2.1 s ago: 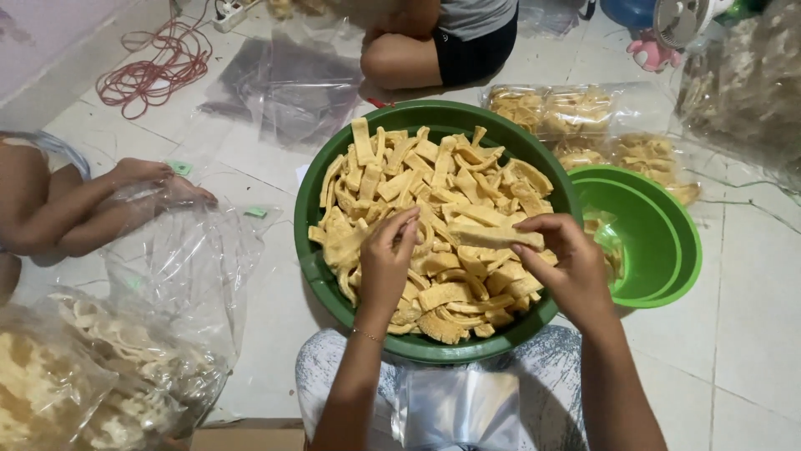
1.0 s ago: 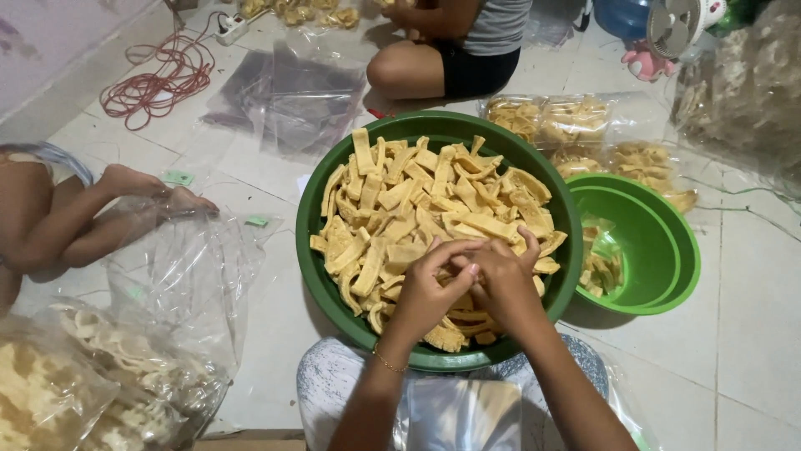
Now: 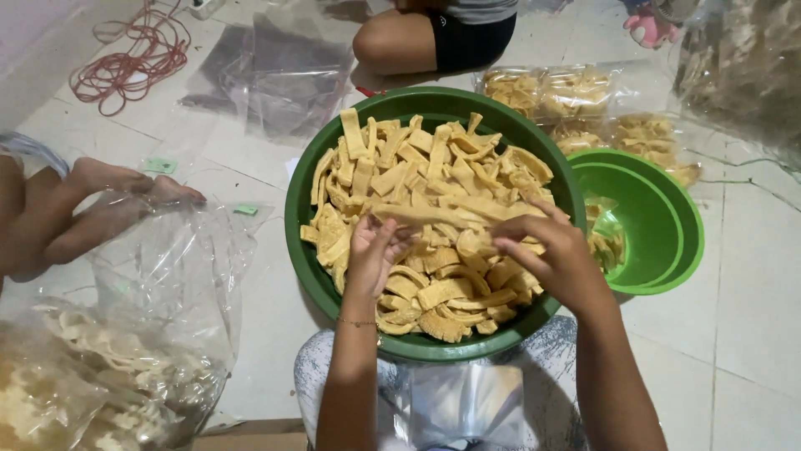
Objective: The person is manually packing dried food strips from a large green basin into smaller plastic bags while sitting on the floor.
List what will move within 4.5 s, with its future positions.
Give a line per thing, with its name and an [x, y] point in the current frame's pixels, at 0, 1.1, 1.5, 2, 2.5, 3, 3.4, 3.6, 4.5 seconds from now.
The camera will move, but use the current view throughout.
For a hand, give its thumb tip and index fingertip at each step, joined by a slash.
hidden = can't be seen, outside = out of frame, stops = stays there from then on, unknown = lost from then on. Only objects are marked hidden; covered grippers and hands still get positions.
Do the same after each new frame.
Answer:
clear plastic bag: [438, 225] [393, 196] [395, 196] [395, 198] [411, 202] [427, 203] [424, 197] [449, 181] [373, 185]
flat yellow dried strip: [419, 215] [384, 194] [386, 195] [387, 196] [402, 199] [406, 205] [410, 206] [433, 200] [363, 197]
long yellow dried strip: hidden hidden hidden [494, 222] [533, 163] [438, 197] [418, 190] [436, 174] hidden
left hand: [391, 220]/[386, 217] [357, 208]/[358, 205] [360, 210]/[361, 206] [361, 211]/[362, 207] [374, 214]/[374, 205] [388, 218]/[384, 211] [382, 214]/[392, 207] [383, 213]/[387, 191] [352, 215]/[354, 205]
right hand: [492, 244]/[490, 238] [497, 264]/[489, 230] [485, 256]/[482, 229] [500, 234]/[491, 216] [562, 170]/[593, 157] [485, 196]/[483, 195] [479, 211]/[470, 197] [506, 182]/[503, 178] [516, 163]/[517, 141]

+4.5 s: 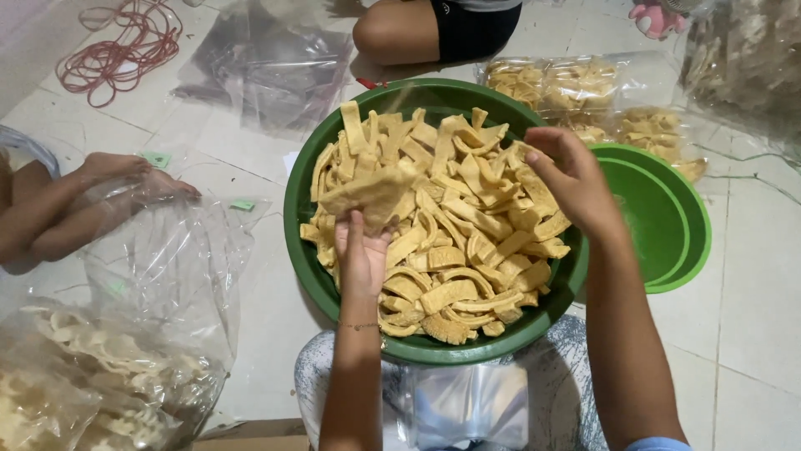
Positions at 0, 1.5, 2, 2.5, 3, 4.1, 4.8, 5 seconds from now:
clear plastic bag: [376, 182] [409, 188] [437, 207] [448, 207] [452, 201] [427, 173] [424, 230] [413, 227]
curved yellow dried strip: hidden [540, 180] [537, 179] [512, 197] [500, 188] [431, 173] hidden hidden
left hand: [354, 213]/[355, 203] [394, 229]/[387, 209] [409, 236]/[400, 216] [420, 239]/[413, 210] [411, 231]/[412, 207] [391, 220]/[375, 203] [441, 262]/[406, 204] [442, 259]/[411, 216]
right hand: [525, 159]/[526, 136] [557, 201]/[579, 175] [571, 191]/[596, 176] [542, 214]/[561, 198] [532, 217]/[551, 196] [476, 180]/[472, 159] [407, 208]/[408, 204] [425, 244]/[434, 224]

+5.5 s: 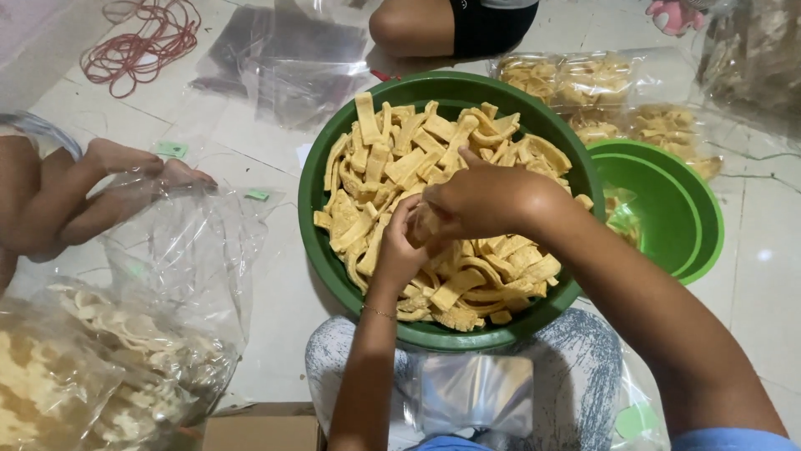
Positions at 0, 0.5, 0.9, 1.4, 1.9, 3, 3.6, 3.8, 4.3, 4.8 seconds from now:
clear plastic bag: [424, 223] [438, 222] [418, 195] [407, 192] [427, 195] [423, 208] [658, 150] [722, 135] [627, 227] [617, 233]
left hand: [453, 248]/[430, 204] [442, 242]/[423, 211] [437, 236]/[412, 205] [431, 233]/[392, 201] [446, 238]/[401, 201] [431, 236]/[404, 200] [408, 219]/[398, 181] stops
right hand: [440, 243]/[445, 227] [433, 205]/[433, 203] [496, 172]/[493, 154] [506, 205]/[510, 197] [469, 131]/[450, 119] [447, 184]/[445, 179] unknown

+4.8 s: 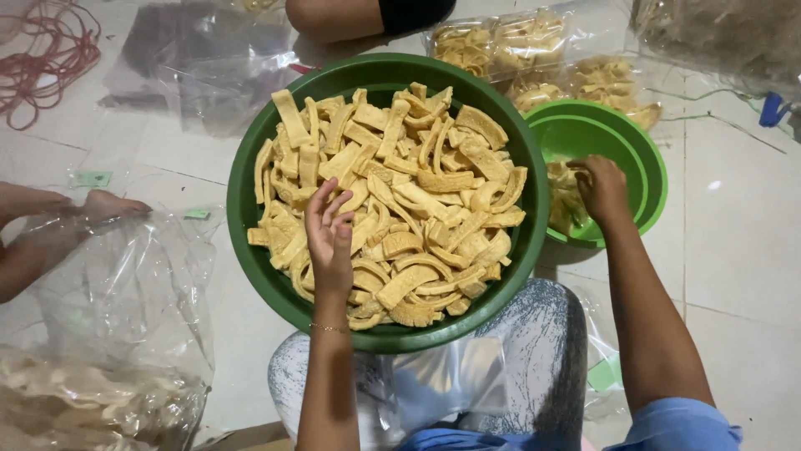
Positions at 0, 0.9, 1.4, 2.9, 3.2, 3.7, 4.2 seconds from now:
clear plastic bag: hidden [436, 375] [439, 378] [269, 273] [233, 280] [261, 240] [361, 224]
wide yellow dried strip: hidden hidden hidden [479, 145] [467, 135] [448, 152] [461, 176]
left hand: [346, 225]/[328, 185] [417, 361]/[409, 333] [414, 363]/[416, 357] [245, 326]/[240, 311] [218, 333]/[210, 337] [323, 236]/[331, 214] [411, 202]/[408, 163]
right hand: [577, 176]/[569, 165] [480, 326]/[485, 296] [476, 333]/[473, 309] [486, 163]/[485, 134] [464, 164]/[459, 160] [453, 161]/[513, 87] [458, 189]/[528, 171]

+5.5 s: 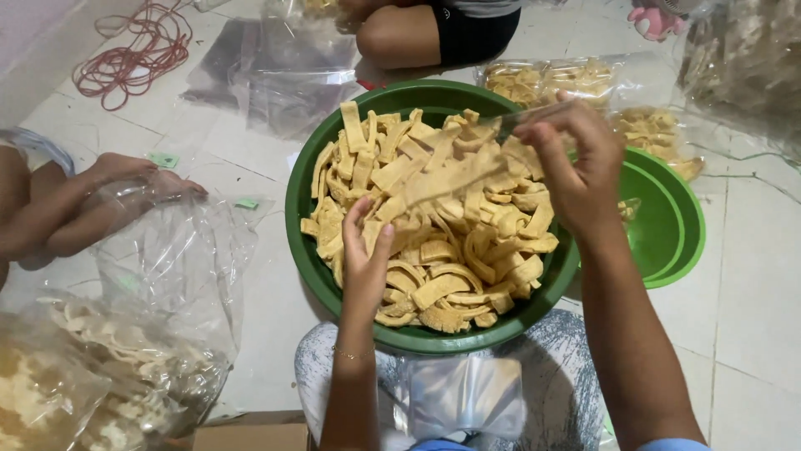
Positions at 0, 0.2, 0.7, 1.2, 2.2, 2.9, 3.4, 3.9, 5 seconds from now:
clear plastic bag: [451, 169] [427, 181] [350, 210] [344, 199] [367, 203] [370, 206] [372, 204] [371, 205] [387, 200]
wide yellow dried strip: [453, 175] [419, 182] [350, 214] [335, 205] [354, 207] [355, 206] [355, 205] [356, 205] [367, 204]
left hand: [393, 228]/[367, 200] [382, 226]/[366, 201] [331, 243]/[332, 226] [317, 237]/[320, 234] [333, 231]/[328, 209] [335, 228]/[329, 204] [336, 229]/[333, 208] [336, 229]/[332, 207] [348, 227]/[341, 209]
right hand: [509, 143]/[508, 159] [463, 178]/[468, 186] [448, 239]/[439, 198] [421, 303]/[418, 298] [440, 282]/[445, 265] [473, 207]/[485, 191] [468, 240]/[464, 231] [485, 216]/[483, 204] [477, 240]/[469, 232]

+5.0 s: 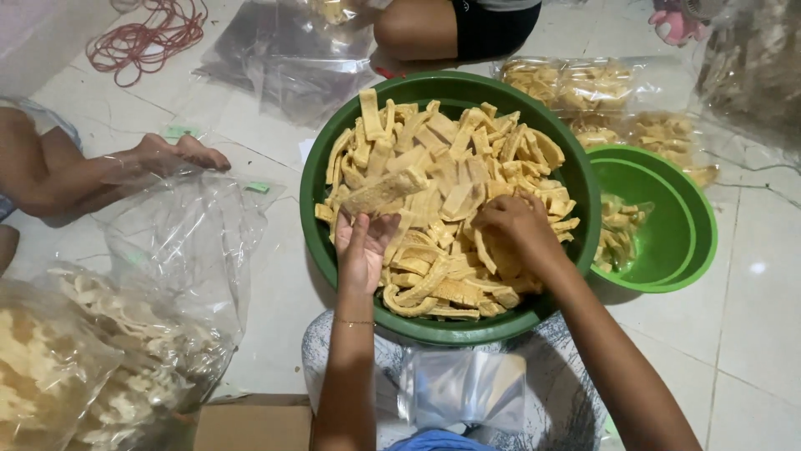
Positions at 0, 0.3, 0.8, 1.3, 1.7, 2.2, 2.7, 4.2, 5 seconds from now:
clear plastic bag: [403, 190] [415, 196] [428, 200] [426, 210] [426, 208] [440, 201] [425, 207] [382, 184] [393, 178]
wide yellow dried strip: [383, 193] [397, 195] [411, 199] [406, 197] [411, 194] [428, 191] [416, 195] [369, 185] [374, 183]
curved yellow dried strip: [483, 244] [549, 157] [483, 182] [438, 201] [430, 203] [440, 201] [423, 210] hidden hidden
short yellow dried strip: hidden hidden hidden hidden hidden hidden hidden [468, 225] [556, 173]
left hand: [363, 215]/[356, 197] [375, 218]/[362, 203] [383, 223]/[370, 204] [382, 219]/[369, 211] [387, 221]/[374, 209] [415, 224]/[391, 191] [405, 221]/[382, 193] [345, 209]/[355, 191] [362, 204]/[358, 187]
right hand: [490, 235]/[483, 226] [570, 160]/[599, 143] [506, 178]/[523, 164] [495, 197]/[475, 200] [478, 220]/[492, 212] [494, 217]/[509, 217] [476, 231]/[488, 226] [479, 256]/[465, 236] [573, 176]/[577, 157]

